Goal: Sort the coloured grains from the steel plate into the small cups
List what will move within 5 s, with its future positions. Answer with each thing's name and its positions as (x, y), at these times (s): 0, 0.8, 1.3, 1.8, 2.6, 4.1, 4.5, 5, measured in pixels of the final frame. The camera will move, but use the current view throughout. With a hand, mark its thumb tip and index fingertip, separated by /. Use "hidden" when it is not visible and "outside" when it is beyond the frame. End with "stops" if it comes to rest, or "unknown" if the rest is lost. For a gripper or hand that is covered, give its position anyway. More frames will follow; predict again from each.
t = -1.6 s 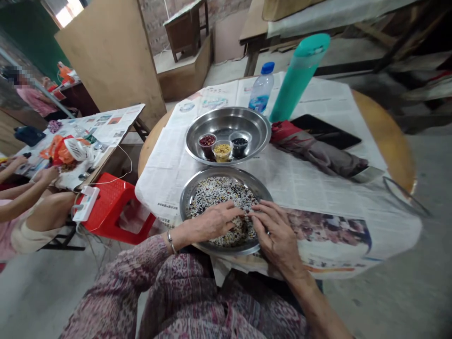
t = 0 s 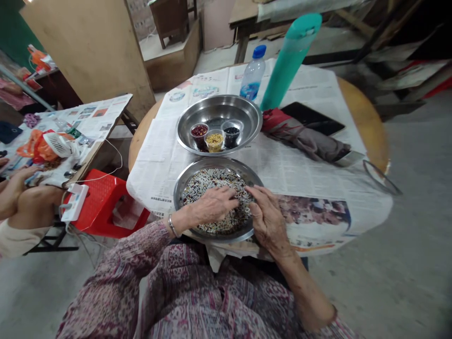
left hand: (230, 206)/(234, 206) (227, 203)/(232, 206) (228, 230)/(246, 219) (224, 216)/(224, 183) (227, 232)/(229, 196) (193, 192)/(196, 196) (184, 180)/(188, 171) (180, 182)/(190, 181)
right hand: (251, 204)/(244, 187) (250, 203)/(244, 187) (250, 203)/(242, 188) (250, 203)/(242, 188) (249, 202)/(241, 189) (247, 202)/(237, 192) (229, 214)/(223, 196) (198, 205)/(189, 192)

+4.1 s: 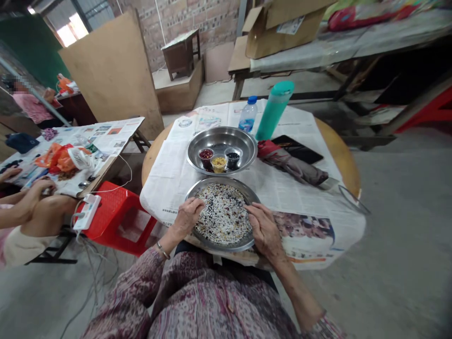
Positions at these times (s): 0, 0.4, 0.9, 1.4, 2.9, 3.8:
left hand: (203, 205)/(206, 209) (194, 194)/(198, 187) (190, 196)/(199, 195) (191, 197)/(199, 198) (193, 196)/(197, 201) (194, 195)/(196, 201)
right hand: (250, 216)/(242, 207) (234, 226)/(229, 210) (206, 218)/(199, 205) (211, 222)/(204, 223) (212, 215)/(209, 220) (216, 211)/(212, 212)

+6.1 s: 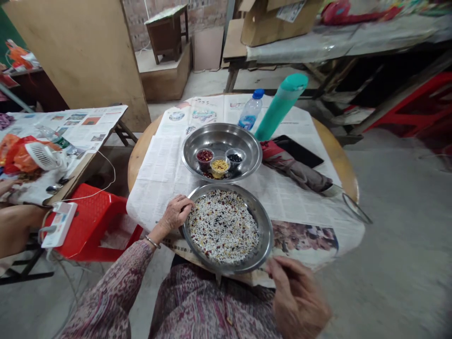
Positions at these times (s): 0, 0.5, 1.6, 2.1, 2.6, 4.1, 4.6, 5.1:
left hand: (190, 204)/(194, 209) (191, 206)/(196, 207) (189, 204)/(183, 209) stops

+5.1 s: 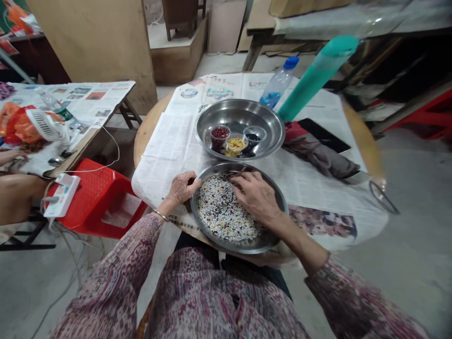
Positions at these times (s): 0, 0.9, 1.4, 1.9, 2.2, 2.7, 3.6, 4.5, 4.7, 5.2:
right hand: (231, 188)/(227, 184) (242, 199)/(235, 190) (208, 209)/(202, 210) (234, 205)/(224, 207) (224, 229)/(216, 231) (236, 198)/(231, 196) (209, 198)/(210, 188) (212, 205)/(209, 207) (236, 217)/(232, 224) (248, 195)/(240, 188)

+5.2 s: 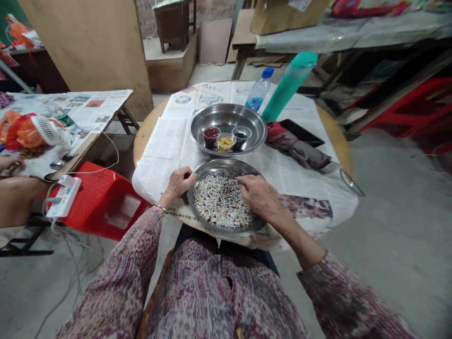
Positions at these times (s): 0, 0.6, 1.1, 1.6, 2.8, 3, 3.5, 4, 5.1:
left hand: (193, 175)/(190, 179) (194, 175)/(191, 179) (196, 175)/(193, 173) (221, 219)/(227, 209) (217, 180)/(222, 178) (225, 203)/(225, 180) (250, 208)/(254, 206) (225, 191)/(224, 185) (236, 208)/(242, 205)
right hand: (238, 186)/(231, 181) (201, 203)/(193, 201) (247, 200)/(239, 198) (254, 206)/(247, 205) (263, 207)/(257, 195) stops

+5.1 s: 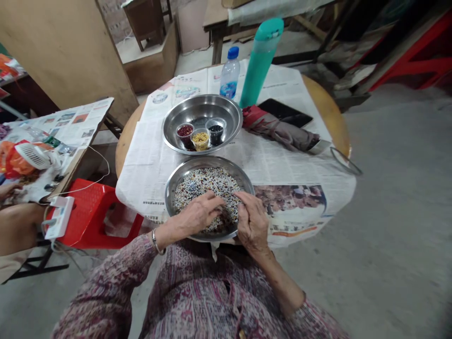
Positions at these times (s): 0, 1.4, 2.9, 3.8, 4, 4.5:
left hand: (217, 210)/(223, 206) (213, 223)/(219, 213) (218, 189)/(218, 189) (206, 187)/(204, 178) (218, 198)/(222, 195) (213, 213)/(216, 212)

